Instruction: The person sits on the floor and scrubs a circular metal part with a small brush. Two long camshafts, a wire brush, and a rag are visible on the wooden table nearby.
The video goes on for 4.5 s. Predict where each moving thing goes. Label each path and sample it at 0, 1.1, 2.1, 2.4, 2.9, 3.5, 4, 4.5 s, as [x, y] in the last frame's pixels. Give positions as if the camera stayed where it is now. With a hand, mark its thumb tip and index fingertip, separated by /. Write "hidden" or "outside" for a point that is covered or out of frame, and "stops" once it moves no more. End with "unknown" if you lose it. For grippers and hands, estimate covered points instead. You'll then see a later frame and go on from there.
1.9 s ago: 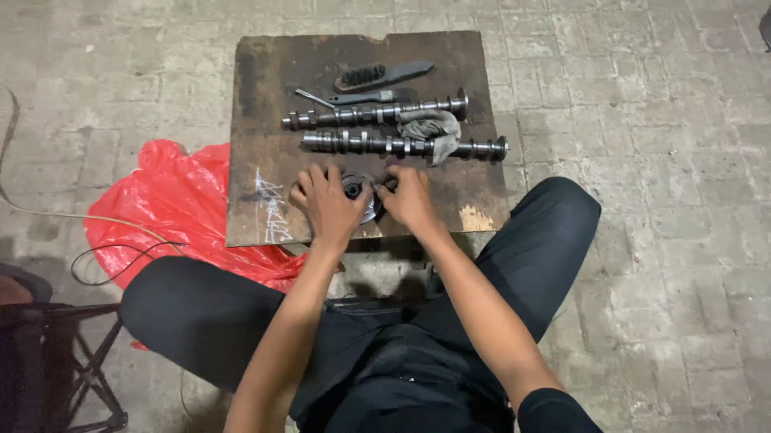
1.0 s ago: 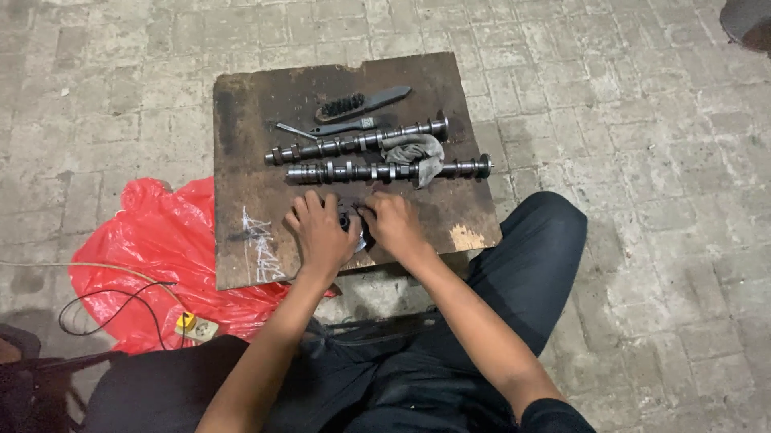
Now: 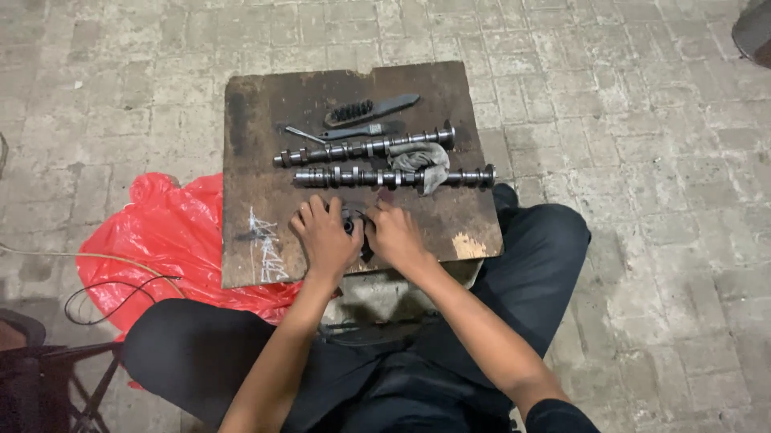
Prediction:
small dark scrubbing piece: [367, 220] [369, 209] [376, 210] [385, 224] [386, 220] [387, 217] [381, 205] [375, 200]
right hand: [372, 225]/[370, 222] [369, 215]/[370, 204] [377, 216]/[381, 205] [382, 232]/[390, 215] [381, 227]/[386, 220] [387, 220]/[390, 219] [381, 209]/[382, 209] [377, 203]/[378, 204]

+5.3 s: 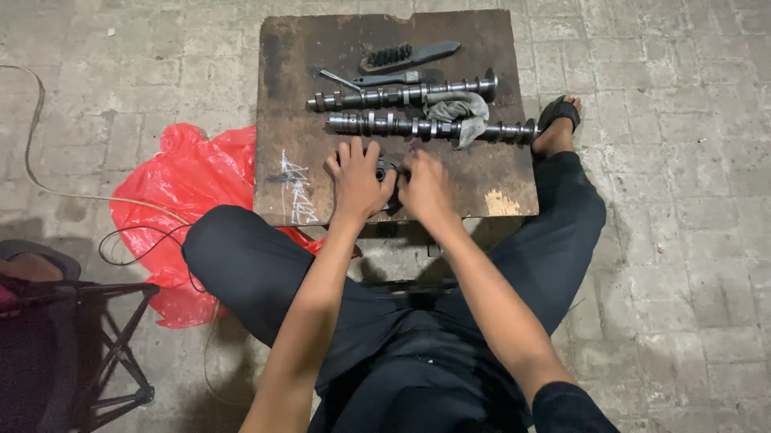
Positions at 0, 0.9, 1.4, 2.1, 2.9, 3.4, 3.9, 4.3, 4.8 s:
small dark scrubbing piece: [402, 174] [403, 163] [402, 165] [399, 162] [406, 168] [415, 168] [418, 169] [416, 167] [411, 157]
right hand: [402, 177]/[405, 166] [400, 166]/[404, 161] [402, 164]/[406, 164] [401, 162]/[403, 161] [404, 173]/[407, 165] [413, 172]/[417, 167] [413, 177]/[418, 173] [409, 176]/[419, 174] [405, 162]/[411, 161]

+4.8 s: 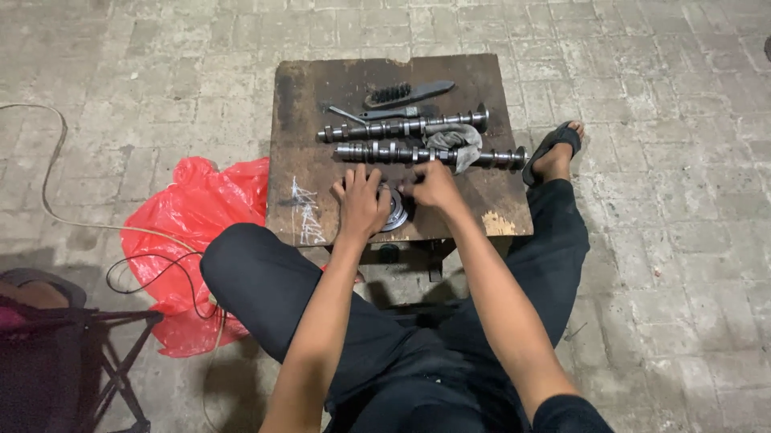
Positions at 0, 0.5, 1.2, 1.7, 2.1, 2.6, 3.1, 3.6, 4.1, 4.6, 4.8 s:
small dark scrubbing piece: [408, 182] [413, 190] [408, 190] [412, 193] [411, 201] [415, 206] [414, 194] [412, 189] [406, 182] [410, 186] [403, 176]
right hand: [403, 187]/[408, 185] [407, 200]/[416, 189] [405, 194]/[411, 182] [408, 200]/[414, 186] [408, 204]/[407, 199] [412, 210]/[414, 211] [414, 199]/[417, 199] [409, 194]/[411, 190] [404, 189]/[406, 184] [407, 193]/[411, 188] [404, 183]/[404, 178]

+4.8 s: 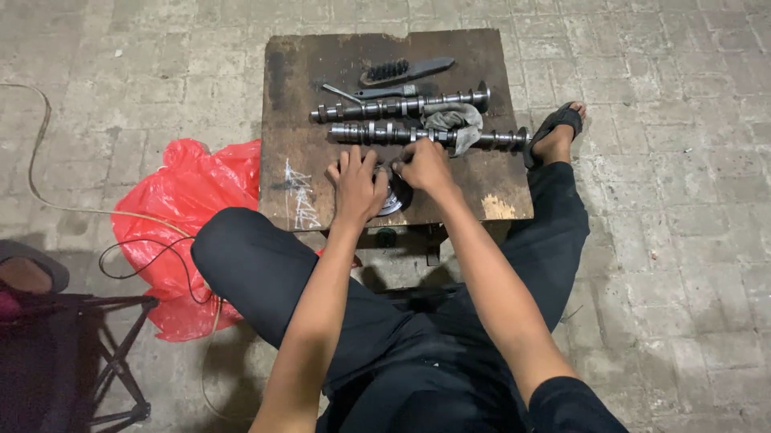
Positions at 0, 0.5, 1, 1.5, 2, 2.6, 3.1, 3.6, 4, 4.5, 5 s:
small dark scrubbing piece: [401, 159] [414, 188] [408, 168] [413, 192] [410, 198] [410, 177] [408, 177] [409, 183] [409, 175] stops
right hand: [402, 167]/[402, 161] [410, 194]/[414, 193] [404, 172]/[407, 171] [410, 195]/[412, 197] [405, 198]/[408, 206] [405, 180]/[408, 187] [407, 182]/[410, 187] [406, 186]/[410, 192] [405, 182]/[413, 180] [404, 183]/[405, 187] [398, 182]/[409, 180]

